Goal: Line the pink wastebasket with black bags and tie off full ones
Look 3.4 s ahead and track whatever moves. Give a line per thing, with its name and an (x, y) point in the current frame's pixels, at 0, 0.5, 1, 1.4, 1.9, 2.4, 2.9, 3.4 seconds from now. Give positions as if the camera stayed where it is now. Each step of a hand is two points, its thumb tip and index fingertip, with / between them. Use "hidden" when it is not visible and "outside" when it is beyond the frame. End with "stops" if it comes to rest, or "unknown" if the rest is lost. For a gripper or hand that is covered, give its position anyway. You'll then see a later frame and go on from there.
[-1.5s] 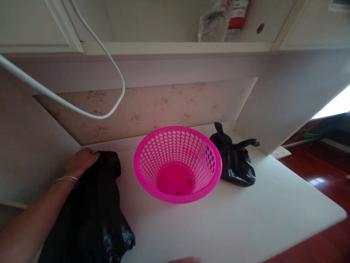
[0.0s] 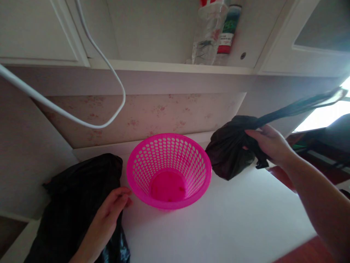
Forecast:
black bag filled with trash: (232, 148) (219, 143) (195, 133) (166, 156) (171, 187) (171, 184) (168, 188) (171, 176)
left hand: (127, 193)/(130, 190) (123, 202)/(125, 199) (125, 206)/(129, 205) (122, 202)/(125, 200) (162, 174)/(166, 172) (159, 171)/(162, 164) (155, 171)/(162, 161) (148, 175)/(156, 170)

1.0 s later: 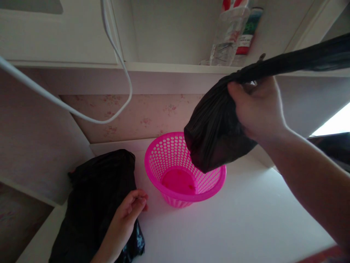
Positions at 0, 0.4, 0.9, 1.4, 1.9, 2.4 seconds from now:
black bag filled with trash: (218, 130) (185, 152) (187, 182) (186, 179) (183, 183) (185, 173)
left hand: (144, 197)/(146, 197) (143, 192)/(143, 192) (180, 168)/(184, 167) (175, 166)/(177, 160) (171, 166)/(177, 157) (165, 170)/(171, 166)
right hand: (227, 86)/(233, 74) (187, 127)/(189, 130) (182, 159)/(183, 158) (180, 166)/(179, 162) (184, 164)/(180, 163) (205, 149)/(202, 151)

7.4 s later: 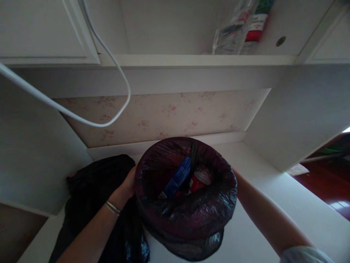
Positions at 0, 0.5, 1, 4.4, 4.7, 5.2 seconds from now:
black bag filled with trash: hidden (186, 194) (184, 193) (181, 199) (183, 200) (179, 194)

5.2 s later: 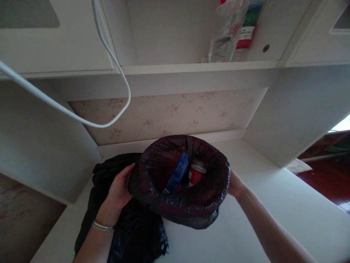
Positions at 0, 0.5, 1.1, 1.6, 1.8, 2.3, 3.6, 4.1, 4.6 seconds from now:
black bag filled with trash: (182, 181) (183, 178) (184, 173) (184, 174) (185, 173) (183, 169) (183, 164) (182, 165) (184, 178)
right hand: (212, 167)/(209, 173) (211, 157)/(208, 156) (205, 133)/(200, 133) (200, 126)/(200, 127) (197, 129)/(196, 130) (196, 121)/(195, 123) (268, 123)/(255, 114) (210, 173)/(198, 152) (181, 167)/(169, 165)

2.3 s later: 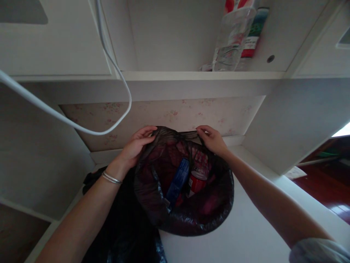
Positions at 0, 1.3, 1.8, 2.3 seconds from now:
black bag filled with trash: (185, 183) (189, 182) (185, 179) (188, 195)
left hand: (157, 138)/(155, 129) (103, 172)/(97, 167) (161, 184)/(161, 176) (182, 169)/(182, 170)
right hand: (198, 129)/(196, 130) (278, 136)/(262, 126) (217, 190)/(201, 163) (184, 181)/(171, 179)

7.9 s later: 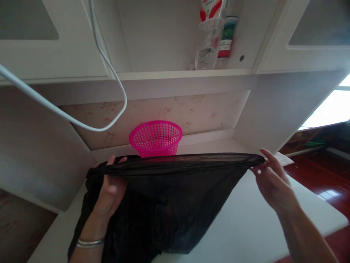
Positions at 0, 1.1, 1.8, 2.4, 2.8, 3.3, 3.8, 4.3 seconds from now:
black bag filled with trash: (183, 203) hidden (175, 206) (178, 211) (177, 216) (180, 218) (181, 223) (181, 227)
right hand: (263, 167)/(260, 151) (138, 213)/(136, 173) (226, 173)/(229, 172) (232, 181)/(218, 171) (214, 168)/(206, 173) (196, 182)/(186, 164) (187, 199)/(179, 190) (179, 194)/(172, 182)

